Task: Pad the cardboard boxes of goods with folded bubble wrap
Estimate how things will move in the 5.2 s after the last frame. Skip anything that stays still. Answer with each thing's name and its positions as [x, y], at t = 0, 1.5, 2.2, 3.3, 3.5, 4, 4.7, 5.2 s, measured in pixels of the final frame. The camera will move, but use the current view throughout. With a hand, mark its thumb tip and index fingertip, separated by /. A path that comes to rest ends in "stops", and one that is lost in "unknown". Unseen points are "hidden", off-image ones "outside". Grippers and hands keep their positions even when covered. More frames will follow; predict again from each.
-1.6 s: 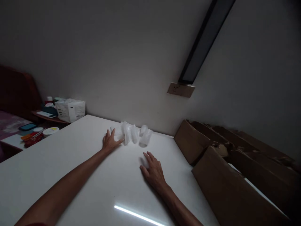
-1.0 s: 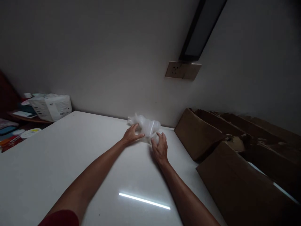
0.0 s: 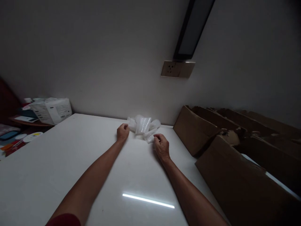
cardboard box with white package: [242, 182] [242, 182] [239, 183] [140, 187] [124, 181] [68, 182] [113, 161] [106, 151]
left hand: [129, 125]/[127, 123] outside outside outside/[101, 201] outside/[89, 197] outside/[51, 203] [92, 192]/[86, 175] [90, 172]/[87, 160]
right hand: [154, 137]/[151, 136] outside [292, 218]/[285, 206] outside outside/[162, 221] outside/[121, 207] [142, 204]/[141, 174] [149, 166]/[143, 155]

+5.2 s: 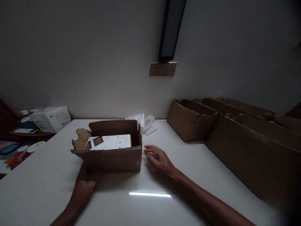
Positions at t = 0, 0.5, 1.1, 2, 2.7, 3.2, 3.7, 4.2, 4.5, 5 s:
wide bubble wrap sheet: hidden [144, 117] [168, 169] [177, 225] outside outside [180, 225] outside [171, 221] [165, 213]
left hand: [99, 166]/[94, 158] [100, 166]/[96, 158] [98, 167]/[94, 158] outside outside outside [145, 225]/outside [142, 225]/[143, 224] [136, 218]/[136, 223] [133, 208]/[131, 212]
right hand: [148, 154]/[143, 147] [149, 114]/[147, 114] [187, 183]/[193, 190] outside outside outside outside outside [202, 220]/[202, 225] [193, 207]/[193, 192]

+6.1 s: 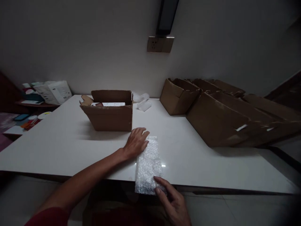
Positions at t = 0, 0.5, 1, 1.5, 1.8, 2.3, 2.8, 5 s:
cardboard box with white package: [109, 112] [109, 112] [109, 112] [109, 112] [109, 112] [109, 112] [109, 112] [139, 142]
wide bubble wrap sheet: [148, 165] [149, 162] [149, 158] [149, 156] [150, 156] [148, 151] [149, 157] hidden
left hand: [146, 141]/[150, 134] [140, 160]/[148, 153] [139, 173]/[147, 171] [140, 162]/[142, 156] [140, 161]/[142, 152] [140, 167]/[143, 152] [140, 158]/[142, 158] [129, 148]/[136, 151]
right hand: [157, 186]/[153, 178] [158, 184]/[153, 175] [168, 186]/[165, 169] [156, 162]/[153, 155] [165, 166]/[165, 156] [159, 167]/[148, 159] [157, 156]/[155, 152] unknown

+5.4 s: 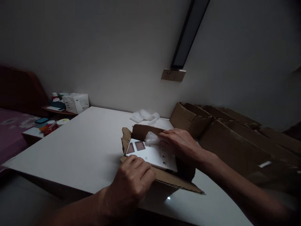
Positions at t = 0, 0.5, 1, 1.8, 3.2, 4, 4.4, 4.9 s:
cardboard box with white package: [156, 163] [157, 162] [157, 159] [135, 149] [93, 106] [90, 100] stops
wide bubble wrap sheet: [153, 139] [142, 138] [150, 139] [129, 134] hidden hidden hidden hidden
left hand: [151, 172]/[155, 176] [151, 170]/[155, 175] [117, 165]/[116, 148] [119, 164]/[115, 154] [95, 121]/[87, 117] [95, 114]/[88, 111] [95, 114]/[88, 111] [94, 117]/[88, 115]
right hand: [162, 139]/[163, 143] [153, 140]/[150, 144] [210, 171]/[205, 157] [155, 159]/[153, 153] [98, 118]/[102, 112] unknown

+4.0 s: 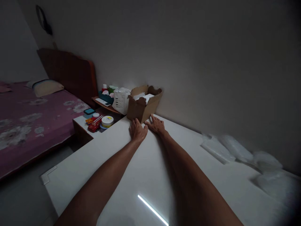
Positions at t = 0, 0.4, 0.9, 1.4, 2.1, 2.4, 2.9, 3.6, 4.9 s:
cardboard box with red packets: outside outside outside outside hidden hidden hidden [269, 225] outside
left hand: [144, 126]/[136, 118] [145, 125]/[136, 118] [144, 131]/[135, 123] [180, 195]/[174, 176] outside unknown

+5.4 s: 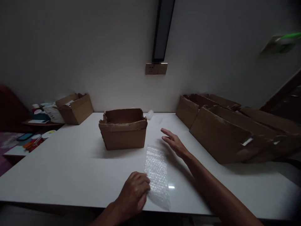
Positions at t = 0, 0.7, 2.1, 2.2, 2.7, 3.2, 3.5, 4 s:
narrow bubble wrap strip: [157, 176] [156, 175] [154, 168] [157, 167] [157, 164] [156, 171] [156, 170] [153, 180]
left hand: [143, 192]/[151, 193] [143, 191]/[150, 193] [144, 181]/[148, 182] [145, 174]/[148, 177] [148, 169]/[151, 160] [148, 179]/[153, 178] [148, 173]/[152, 168] [145, 186]/[151, 182]
right hand: [161, 136]/[157, 134] [160, 152]/[157, 146] [175, 157]/[172, 154] [184, 170]/[181, 165] [162, 182]/[156, 177] [167, 183]/[161, 180] [169, 186]/[163, 179] [166, 190]/[161, 182]

